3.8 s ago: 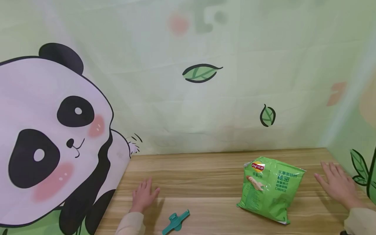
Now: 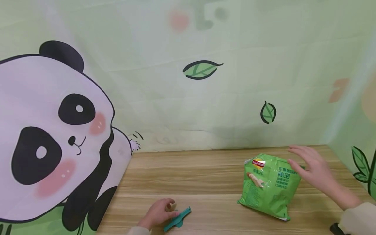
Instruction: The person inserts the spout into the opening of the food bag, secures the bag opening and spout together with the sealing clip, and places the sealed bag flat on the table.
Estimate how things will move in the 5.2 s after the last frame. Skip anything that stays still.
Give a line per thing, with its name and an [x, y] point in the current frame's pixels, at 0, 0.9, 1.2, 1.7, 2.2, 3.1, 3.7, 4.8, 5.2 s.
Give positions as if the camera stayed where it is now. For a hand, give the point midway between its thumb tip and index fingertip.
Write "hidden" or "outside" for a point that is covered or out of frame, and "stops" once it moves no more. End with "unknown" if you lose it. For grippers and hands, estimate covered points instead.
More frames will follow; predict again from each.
teal sealing clip: [177, 220] [177, 220] [177, 220] [177, 220] [178, 219] [183, 214] [188, 210] [200, 211] [203, 211]
teal capped spout: [176, 216] [177, 217] [176, 217] [177, 217] [177, 216] [182, 211] [187, 208] [198, 209] [202, 210]
left hand: [176, 201] [178, 205] [178, 206] [179, 207] [179, 206] [181, 202] [185, 199] [195, 199] [199, 200]
right hand: [278, 152] [267, 161] [264, 164] [260, 169] [257, 173] [253, 179] [246, 186] [236, 192] [233, 194]

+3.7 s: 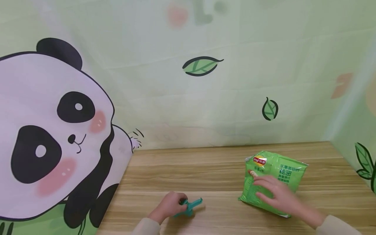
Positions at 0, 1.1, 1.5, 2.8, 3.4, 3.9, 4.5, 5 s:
teal sealing clip: [189, 208] [200, 208] [204, 208] [215, 210] [216, 211] [216, 211] [215, 211] [212, 214]
teal capped spout: [187, 206] [199, 207] [202, 207] [212, 208] [214, 209] [214, 209] [212, 209] [210, 208]
left hand: [186, 196] [196, 197] [199, 197] [209, 199] [212, 200] [212, 201] [211, 200] [208, 200]
right hand: [246, 183] [236, 189] [233, 192] [223, 199] [223, 203] [224, 202] [224, 204] [223, 208]

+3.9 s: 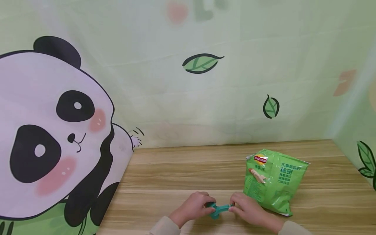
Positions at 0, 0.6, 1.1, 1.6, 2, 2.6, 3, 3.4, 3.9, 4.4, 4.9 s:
teal sealing clip: [217, 210] [215, 210] [212, 212] [209, 215] [209, 217] [214, 214] stops
right hand: [224, 201] [224, 203] [223, 207] [223, 216] [224, 221] [220, 221] [222, 220] [222, 220] [222, 218] [223, 211] [225, 201]

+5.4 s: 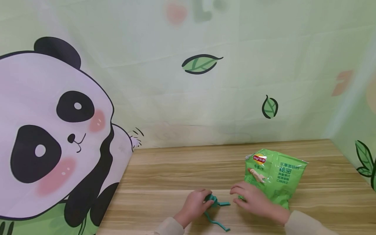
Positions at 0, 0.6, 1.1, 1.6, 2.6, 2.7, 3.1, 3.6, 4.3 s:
green Lay's chip bag: [273, 181] [273, 181] [273, 181] [273, 181] [273, 181] [273, 181] [272, 182] [271, 185] [265, 186]
teal capped spout: [212, 200] [212, 198] [212, 197] [211, 197] [210, 198] [210, 198] [210, 198] [212, 196] [214, 192]
right hand: [226, 191] [229, 177] [236, 168] [244, 156] [255, 147] [255, 147] [256, 150] [255, 156] [249, 164]

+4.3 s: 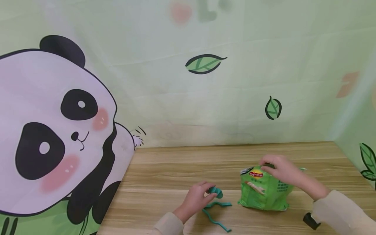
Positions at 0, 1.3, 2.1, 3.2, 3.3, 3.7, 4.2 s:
teal capped spout: [216, 193] [229, 172] [240, 169] [242, 171] stops
left hand: [213, 185] [222, 166] [231, 164] [237, 166] stops
right hand: [252, 165] [249, 167] [248, 167] stops

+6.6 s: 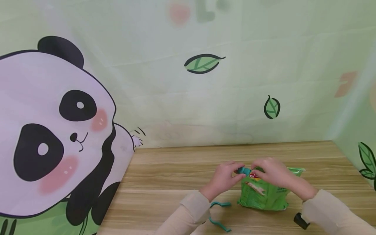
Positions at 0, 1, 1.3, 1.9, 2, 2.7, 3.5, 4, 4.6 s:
left hand: [239, 166] [238, 165] [231, 165] [220, 171] [218, 174] [214, 190] [208, 203] [205, 206] [204, 207]

